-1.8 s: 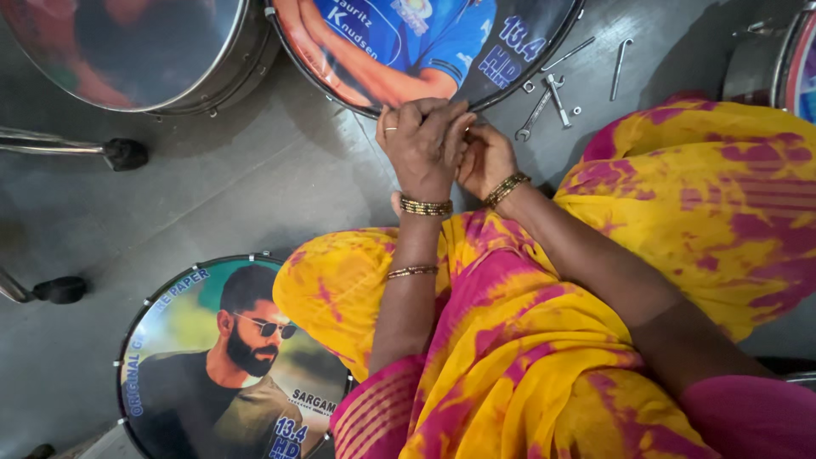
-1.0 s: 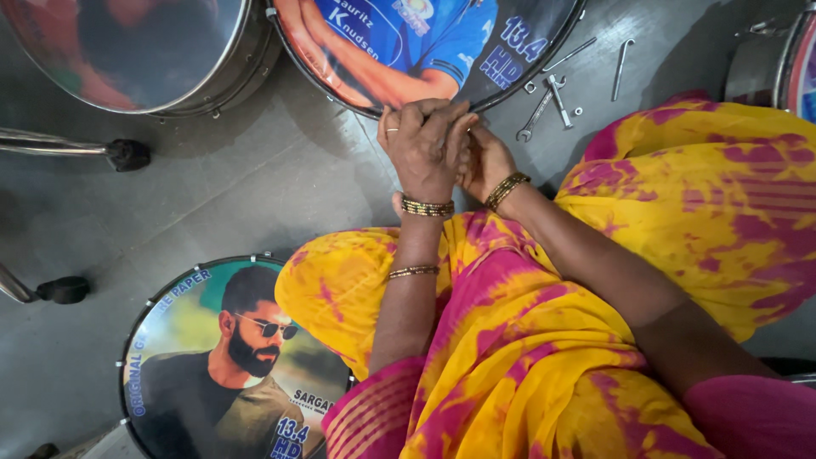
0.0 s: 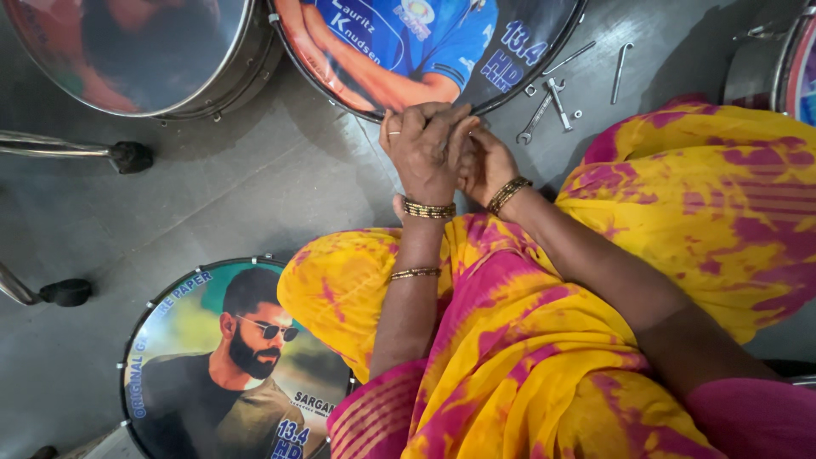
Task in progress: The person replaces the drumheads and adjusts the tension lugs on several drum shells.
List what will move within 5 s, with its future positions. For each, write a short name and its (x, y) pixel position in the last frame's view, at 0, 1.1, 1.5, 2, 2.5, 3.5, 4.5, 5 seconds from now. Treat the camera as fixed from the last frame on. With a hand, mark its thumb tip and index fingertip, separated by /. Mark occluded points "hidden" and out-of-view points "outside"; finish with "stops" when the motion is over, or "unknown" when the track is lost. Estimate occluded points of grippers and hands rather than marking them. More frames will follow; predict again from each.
right hand: (474, 122)/(465, 137) (477, 128)/(474, 128) (476, 122)/(469, 127) (479, 129)/(472, 127) (470, 115)/(445, 106) (458, 117)/(437, 107) (465, 116)/(445, 105) (467, 115)/(445, 105)

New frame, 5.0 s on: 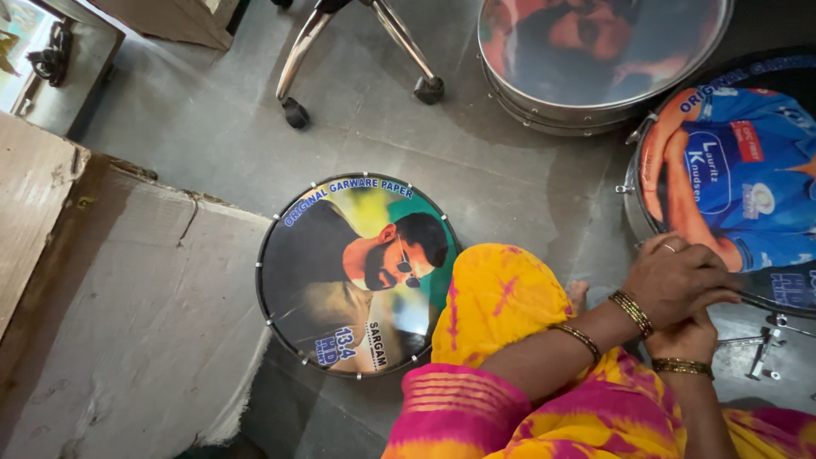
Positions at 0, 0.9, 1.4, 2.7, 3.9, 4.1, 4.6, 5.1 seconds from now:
steel drum with blue-jersey cricketer drumhead: (737, 181) (737, 181) (737, 181) outside (795, 234) (764, 229) (736, 219) (765, 225)
left hand: (732, 302)/(729, 288) (734, 303)/(726, 289) (746, 298)/(739, 283) (661, 193)/(647, 192) (618, 290)/(676, 306) (606, 296)/(659, 300) (601, 297)/(667, 315) (607, 338)/(620, 327)
right hand: (696, 290)/(681, 267) (699, 286)/(683, 267) (689, 296)/(687, 280) outside outside outside (810, 187)/outside (799, 169)/outside

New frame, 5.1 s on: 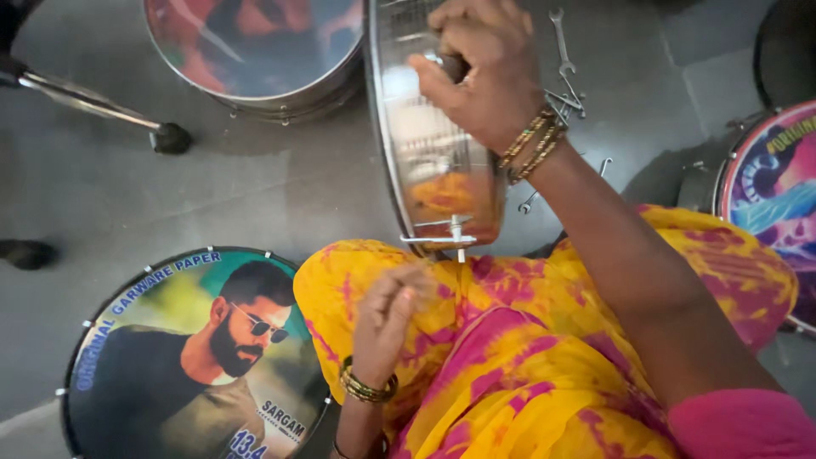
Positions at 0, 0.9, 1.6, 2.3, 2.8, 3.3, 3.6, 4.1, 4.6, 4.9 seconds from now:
steel drum with blue-jersey cricketer drumhead: (436, 128) (536, 49) (579, 26) (519, 74) (478, 98) (468, 101) (475, 96) (507, 83) (567, 50) (592, 44)
metal hook tension rod: (563, 165) (563, 165) (553, 112) outside (456, 45) (469, 58) (474, 62) (480, 61) (502, 55) (513, 61)
left hand: (411, 287)/(421, 266) (524, 146)/(418, 47) (529, 149)/(434, 47) (525, 155)/(426, 54) (529, 155)/(425, 53) (534, 154)/(420, 55) (534, 157)/(431, 48) (526, 157)/(452, 39) (538, 141)/(459, 33) (546, 144)/(466, 38)
right hand: (427, 70)/(459, 71) (586, 11)/(580, 7) (561, 171)/(563, 166) outside (448, 43)/(421, 4) (469, 56)/(466, 31) (474, 57)/(475, 39) (513, 41)/(515, 27) (565, 189)/(565, 183) (553, 198)/(554, 198)

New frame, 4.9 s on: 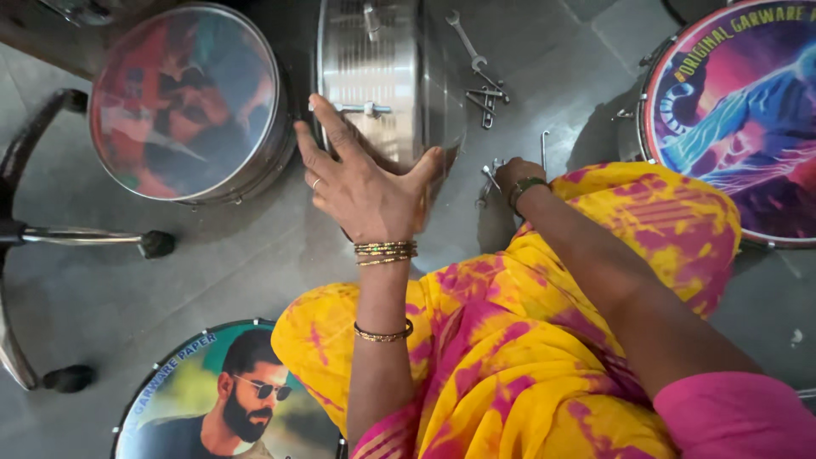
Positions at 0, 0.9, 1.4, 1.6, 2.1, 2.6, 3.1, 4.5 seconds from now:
steel drum with blue-jersey cricketer drumhead: (380, 89) (358, 95) (347, 92) (345, 91) (339, 90) (344, 87) (339, 92) (345, 90)
metal hook tension rod: (351, 108) (357, 121) (354, 116) (357, 116) (362, 114) (368, 114) (359, 121) (366, 119)
left hand: (435, 156)/(308, 99) (421, 153)/(295, 113) (412, 145)/(285, 111) (413, 149)/(284, 112) (416, 150)/(282, 115) (414, 153)/(287, 113) (412, 155)/(281, 115) (418, 157)/(290, 112)
right hand: (506, 180)/(508, 179) (399, 129)/(396, 109) (389, 127)/(386, 107) (389, 126)/(386, 104) (377, 117)/(391, 100) (387, 129)/(391, 103) (384, 131)/(387, 104) (427, 121)/(388, 110)

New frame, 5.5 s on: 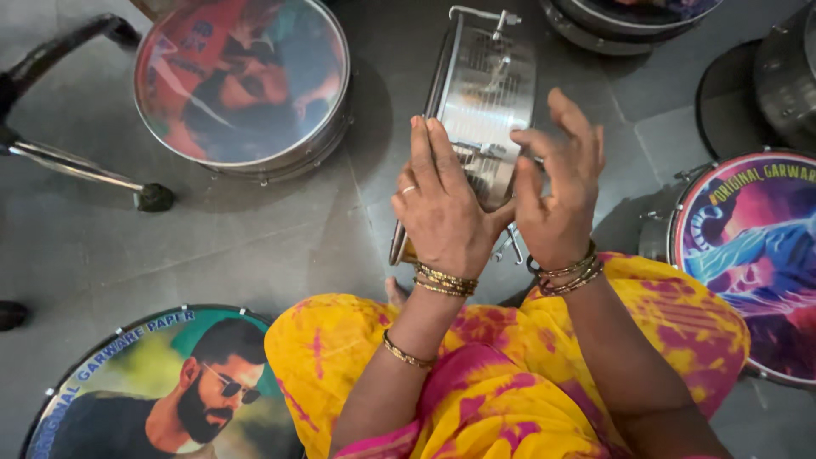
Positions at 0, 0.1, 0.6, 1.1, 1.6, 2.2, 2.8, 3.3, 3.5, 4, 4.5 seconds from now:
steel drum with blue-jersey cricketer drumhead: (478, 121) (483, 115) (480, 114) (482, 113) (481, 109) (484, 107) (486, 106) (487, 106) (487, 107) (481, 106) (470, 156)
small metal nut: (500, 153) (502, 152) (497, 149) (499, 149) (496, 145) (497, 147) (494, 146) (491, 143) (493, 145) (486, 137) hidden
left hand: (513, 189)/(428, 119) (509, 184)/(429, 118) (509, 186)/(426, 119) (505, 182)/(428, 117) (509, 182)/(433, 114) (504, 182)/(435, 116) (504, 179)/(433, 114) (506, 183)/(431, 112) (503, 178)/(431, 111) (501, 180)/(429, 110) (436, 108)/(379, 64)
right hand: (519, 162)/(514, 141) (507, 166)/(514, 145) (504, 158)/(507, 142) (500, 157)/(511, 139) (500, 154)/(509, 136) (499, 155)/(507, 140) (497, 155)/(502, 141) (495, 151)/(498, 142) (489, 155)/(499, 139) (487, 147)/(493, 129) (483, 151)/(491, 118)

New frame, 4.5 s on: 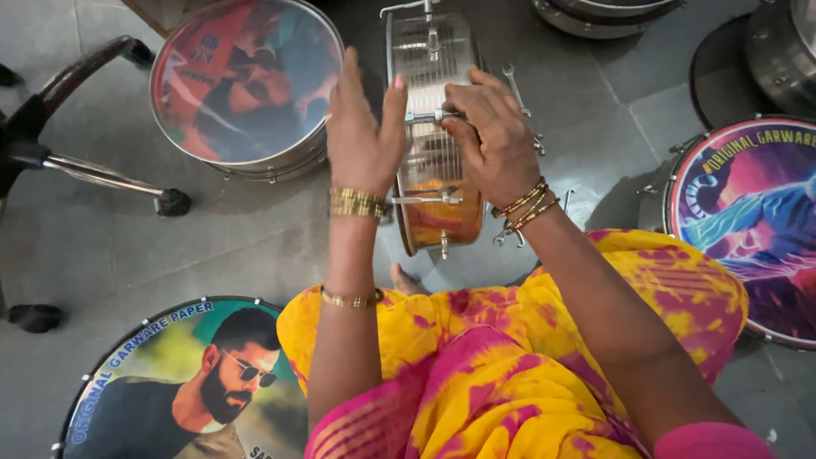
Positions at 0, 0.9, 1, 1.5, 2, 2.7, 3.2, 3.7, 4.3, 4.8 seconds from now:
steel drum with blue-jersey cricketer drumhead: (436, 130) (436, 135) (434, 135) (445, 119) (442, 119) (454, 129) (438, 153) (438, 142) (441, 140) (433, 157)
metal hook tension rod: (428, 117) (429, 123) (427, 120) (444, 116) (446, 112) (459, 131) (428, 266) (432, 229) stops
metal hook tension rod: (566, 200) (566, 200) (566, 200) (566, 200) (566, 200) (566, 200) (566, 200) (566, 200) (559, 176) (580, 96)
left hand: (400, 87)/(347, 52) (392, 53)/(369, 28) (391, 52)/(369, 28) (396, 51)/(367, 31) (402, 49)/(391, 51) (413, 68)/(390, 48) (396, 135)/(371, 97) (399, 161)/(374, 118) (401, 164)/(376, 124) (398, 169)/(373, 129)
right hand: (447, 124)/(450, 91) (454, 176)/(464, 150) (455, 203)/(466, 180) (463, 199)/(457, 196) (461, 195)/(459, 191) (467, 214)/(463, 205) (551, 147)/(551, 145) (519, 209)/(524, 207) (556, 183)/(564, 188) (581, 97)/(602, 69)

